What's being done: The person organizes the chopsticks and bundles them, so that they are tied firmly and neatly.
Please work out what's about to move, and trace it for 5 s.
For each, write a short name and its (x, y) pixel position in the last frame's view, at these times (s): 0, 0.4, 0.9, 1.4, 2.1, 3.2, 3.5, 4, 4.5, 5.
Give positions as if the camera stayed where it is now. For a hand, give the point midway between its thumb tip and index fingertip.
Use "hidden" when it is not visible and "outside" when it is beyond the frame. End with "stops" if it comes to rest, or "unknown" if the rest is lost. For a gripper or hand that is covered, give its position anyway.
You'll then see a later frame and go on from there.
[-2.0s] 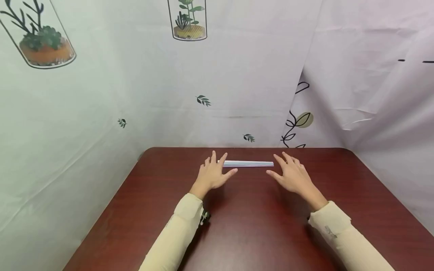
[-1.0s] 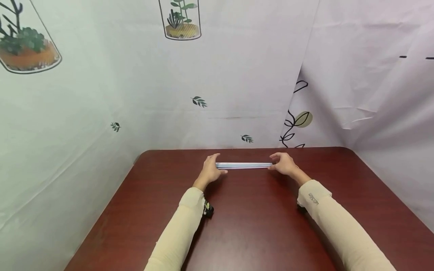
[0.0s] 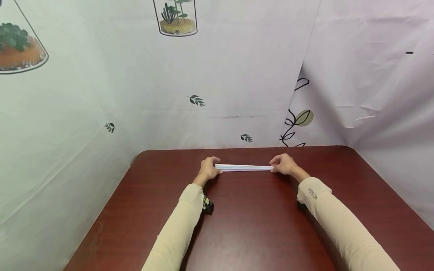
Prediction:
left hand: (218, 167) (220, 171) (220, 172) (220, 174) (220, 176) (218, 174) (216, 172) (217, 172) (224, 170) (224, 165)

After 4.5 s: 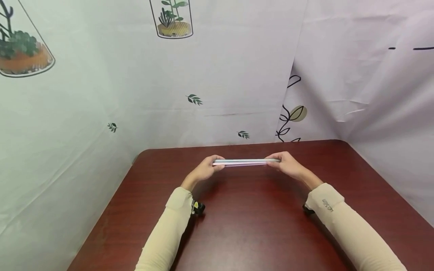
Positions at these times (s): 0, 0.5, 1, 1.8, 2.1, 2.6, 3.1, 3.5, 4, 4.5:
bundle of pastel chopsticks: (246, 162) (246, 161) (245, 159) (243, 159) (243, 157) (244, 154) stops
left hand: (222, 165) (221, 160) (223, 159) (220, 158) (220, 157) (220, 155) (221, 154) (222, 153) (223, 151) (233, 151)
right hand: (264, 164) (264, 162) (266, 158) (263, 159) (261, 158) (262, 151) stops

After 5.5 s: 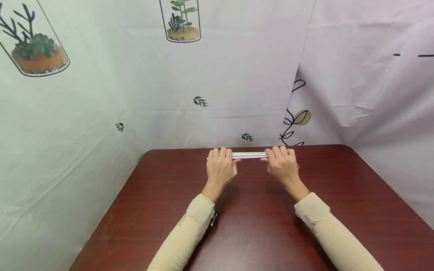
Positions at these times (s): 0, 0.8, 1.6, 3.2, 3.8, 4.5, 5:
bundle of pastel chopsticks: (246, 155) (246, 154) (247, 155) (247, 151) (244, 148) stops
yellow rubber band: (298, 166) (298, 166) (298, 166) (298, 166) (290, 164) (285, 148) (290, 140)
left hand: (230, 157) (230, 156) (233, 155) (232, 154) (230, 151) stops
right hand: (264, 154) (261, 154) (261, 154) (300, 139) (294, 168) (290, 141) (284, 138)

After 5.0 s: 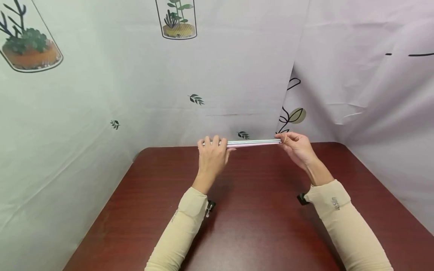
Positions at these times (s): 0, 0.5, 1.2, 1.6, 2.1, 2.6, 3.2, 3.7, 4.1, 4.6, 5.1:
yellow rubber band: (285, 139) (270, 136) (267, 140) (268, 138) (271, 137) (271, 137) (270, 140) (267, 143) (266, 143) (272, 138) (273, 145)
right hand: (279, 136) (266, 134) (262, 137) (265, 132) (266, 132) (265, 140) (263, 140) (260, 145) (262, 143) (271, 131) (270, 139)

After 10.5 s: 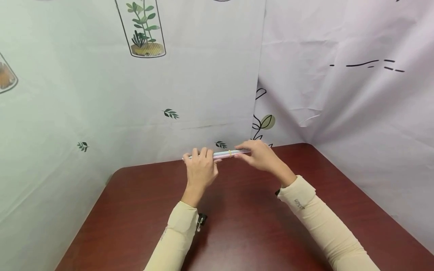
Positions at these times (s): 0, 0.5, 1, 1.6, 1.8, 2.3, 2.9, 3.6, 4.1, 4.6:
bundle of pastel chopsticks: (224, 154) (226, 155) (224, 155) (226, 157) (225, 157) (227, 158) (225, 157) (222, 162) (224, 166) hidden
yellow rubber band: (230, 153) (228, 153) (226, 154) (227, 157) (230, 156) (232, 156) (229, 155) (224, 161) (225, 166) hidden
left hand: (208, 159) (212, 159) (209, 158) (212, 160) (206, 161) (208, 162) (207, 161) (204, 169) (206, 173) unknown
right hand: (230, 155) (223, 157) (235, 155) (237, 158) (239, 158) (242, 158) (241, 155) (236, 160) (236, 165) unknown

